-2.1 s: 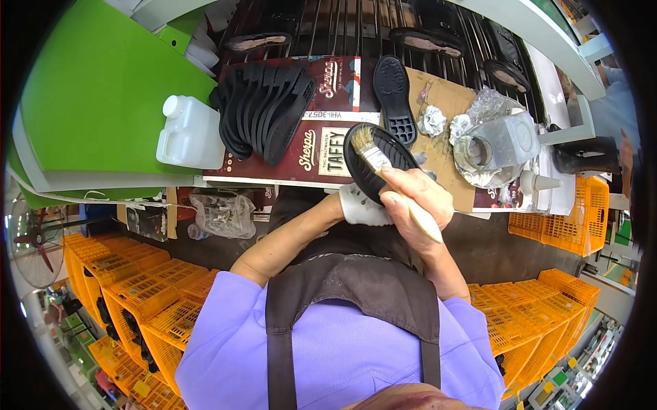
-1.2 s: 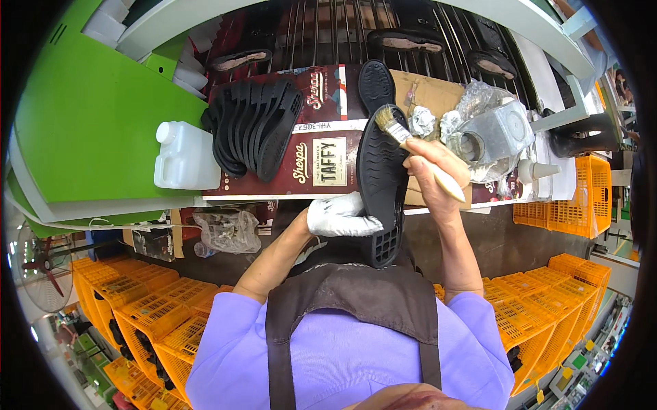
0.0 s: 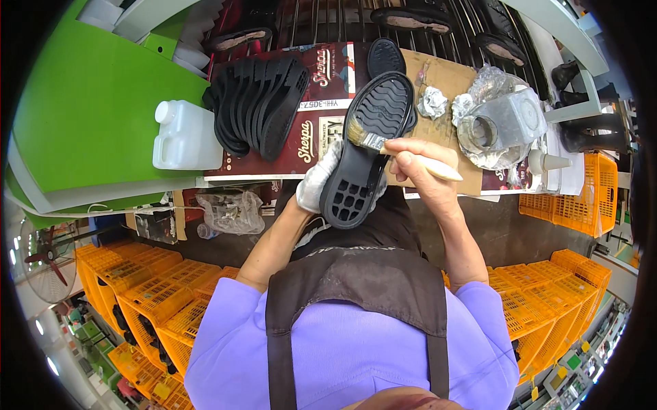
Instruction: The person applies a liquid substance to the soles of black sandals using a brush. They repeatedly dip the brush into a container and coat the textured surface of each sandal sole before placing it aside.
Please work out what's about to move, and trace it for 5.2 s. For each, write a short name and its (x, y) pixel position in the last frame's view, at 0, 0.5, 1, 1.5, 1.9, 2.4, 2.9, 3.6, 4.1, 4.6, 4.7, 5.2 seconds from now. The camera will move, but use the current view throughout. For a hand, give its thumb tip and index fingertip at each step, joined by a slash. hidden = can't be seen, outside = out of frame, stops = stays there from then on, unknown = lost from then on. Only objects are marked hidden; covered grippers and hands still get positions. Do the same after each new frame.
wooden-handled brush: (400, 153) (384, 169) (385, 179) (383, 179) (381, 183) (429, 162) (403, 173) (435, 124) (428, 134) (410, 136) (422, 121) (414, 118)
black rubber sole: (368, 149) (350, 128) (350, 133) (367, 154) (371, 181) (365, 171) (369, 158) (368, 158) (358, 147) (358, 159) (357, 157) (358, 151)
left hand: (329, 141)/(376, 154) (319, 119)/(361, 119) (322, 112)/(365, 106) (349, 130)/(377, 141) (369, 197)/(390, 172) (356, 138)/(383, 167) (328, 125)/(381, 157) (347, 144)/(382, 159) (336, 140)/(370, 148) (329, 143)/(370, 158) (330, 143)/(369, 157) (336, 150)/(371, 155)
right hand: (397, 158)/(388, 146) (381, 175)/(372, 160) (385, 187)/(372, 175) (394, 194)/(377, 181) (399, 200)/(380, 193) (438, 178)/(426, 172) (412, 192)/(400, 180) (426, 125)/(428, 116) (421, 130)/(417, 129) (407, 148)/(398, 133) (416, 131)/(411, 118) (410, 110)/(405, 118)

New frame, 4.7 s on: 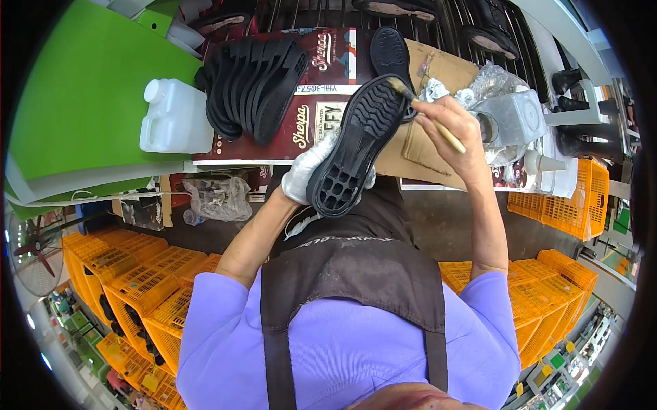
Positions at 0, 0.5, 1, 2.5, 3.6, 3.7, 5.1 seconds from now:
wooden-handled brush: (426, 113) (419, 109) (371, 192) (430, 104) (499, 166) (509, 164) (507, 127)
black rubber sole: (357, 145) (358, 139) (348, 131) (354, 140) (401, 71) stops
left hand: (330, 129)/(369, 145) (336, 137)/(371, 144) (316, 119)/(357, 122) (325, 126)/(364, 141) (384, 64)/(380, 62) (383, 76)/(381, 66) (423, 178)/(433, 173)
right hand: (419, 122)/(416, 108) (416, 100)/(409, 108) (382, 208)/(361, 201) (425, 109)/(421, 95) (499, 161)/(497, 152) (508, 159)/(507, 152) (434, 204)/(436, 208)

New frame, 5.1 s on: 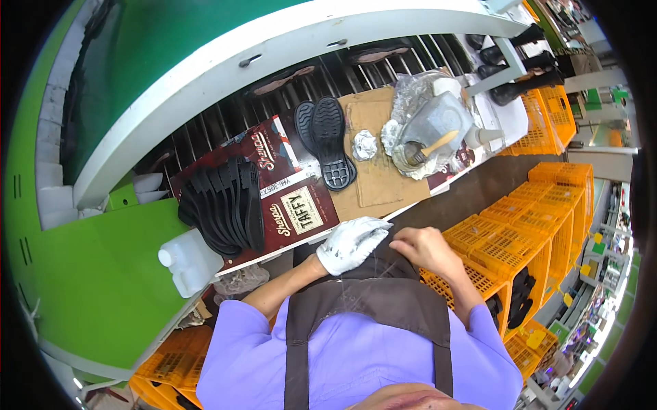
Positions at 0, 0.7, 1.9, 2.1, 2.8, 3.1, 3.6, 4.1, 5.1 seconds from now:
left hand: (378, 236)/(385, 226) (457, 234)/(455, 231) (538, 208)/(535, 201) (536, 217)/(533, 212) (560, 187)/(557, 183) (558, 170)/(555, 167) (542, 184)/(538, 178) (539, 189)/(537, 184) (554, 194)/(549, 187)
right hand: (395, 244)/(400, 242) (449, 259)/(446, 254) (528, 244)/(528, 242) (521, 248)/(519, 248) (552, 217)/(552, 217) (549, 223)/(548, 224) (489, 245)/(481, 258) (493, 267)/(490, 276) (556, 240)/(553, 237)

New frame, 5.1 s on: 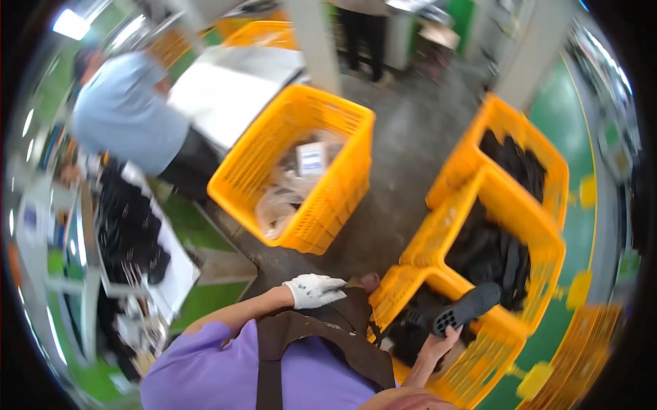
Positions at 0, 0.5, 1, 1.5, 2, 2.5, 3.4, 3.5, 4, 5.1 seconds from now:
black rubber sole: (465, 310) (241, 290) (188, 391) (155, 397) (132, 365) (142, 383) (154, 398) (152, 396) (144, 381) (148, 381)
black rubber sole: hidden (225, 253) (187, 381) (155, 389) (157, 379) (148, 380) stops
left hand: (341, 297)/(342, 281) (266, 310)/(269, 285) (189, 390)/(188, 375) (156, 399)/(165, 388) (148, 382)/(155, 379) (151, 394)/(150, 385) (150, 398)/(155, 397) (149, 396)/(153, 395) (142, 388)/(150, 380) (151, 383)/(150, 377)
right hand: (448, 327)/(460, 309) (298, 309)/(265, 277) (199, 383)/(175, 375) (164, 396)/(148, 387) (141, 379)/(136, 366) (155, 401)/(146, 386) (143, 348)/(146, 343) (148, 361)/(152, 359) (150, 354)/(153, 352) (148, 356)/(153, 357)

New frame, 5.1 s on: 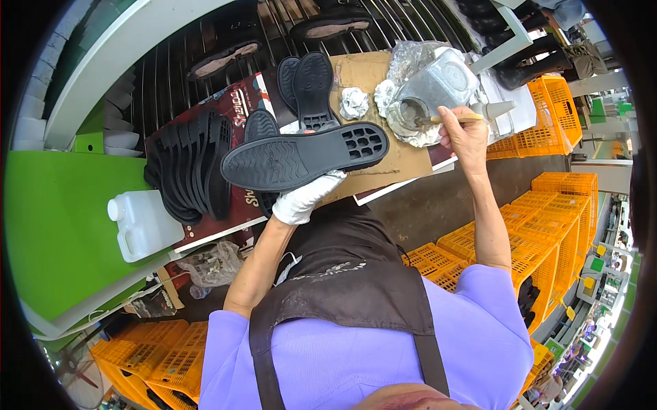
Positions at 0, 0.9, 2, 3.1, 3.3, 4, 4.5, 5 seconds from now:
wooden-handled brush: (450, 119) (446, 146) (368, 165) (336, 191) (332, 196) (326, 206) (339, 187) (359, 151)
black rubber sole: (305, 157) (298, 136) (305, 156) (318, 157) (321, 159) (337, 169) (335, 181) (340, 187)
left hand: (326, 167)/(329, 150) (349, 149)/(314, 108) (345, 157)/(323, 117) (320, 143)/(333, 122) (318, 141)/(337, 125) (340, 181)/(355, 164) (352, 225)/(363, 211) (344, 233)/(354, 206)
right hand: (439, 110)/(441, 120) (447, 151)/(444, 136) (350, 173)/(362, 148) (323, 200)/(329, 182) (321, 202)/(325, 185) (318, 217)/(316, 196) (332, 197)/(332, 180) (351, 158)/(351, 144)

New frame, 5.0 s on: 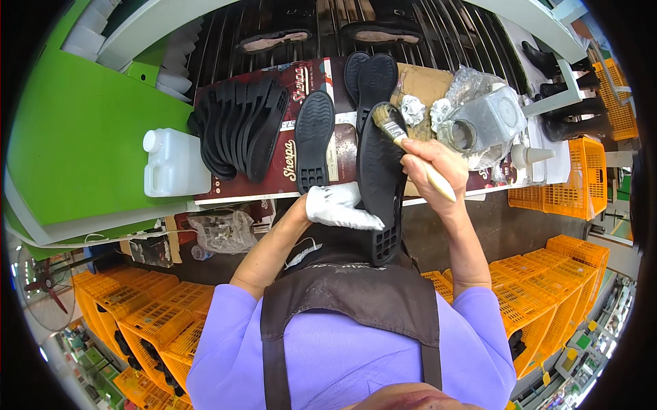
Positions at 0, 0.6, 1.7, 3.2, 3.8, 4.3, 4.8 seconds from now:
wooden-handled brush: (413, 151) (407, 149) (376, 191) (373, 214) (377, 205) (416, 198) (449, 170)
black rubber sole: (381, 182) (363, 173) (351, 153) (358, 193) (365, 208) (359, 202) (334, 159)
left hand: (373, 227)/(389, 205) (339, 175)/(373, 184) (316, 134)/(358, 137) (361, 174)/(381, 179) (356, 190)/(374, 196) (356, 166)/(374, 194) (361, 185)/(367, 154)
right hand: (404, 155)/(408, 142) (397, 152)/(400, 139) (368, 203)/(368, 186) (385, 232)/(367, 218) (396, 213)/(378, 215) (428, 209)/(415, 210) (458, 181)/(447, 168)

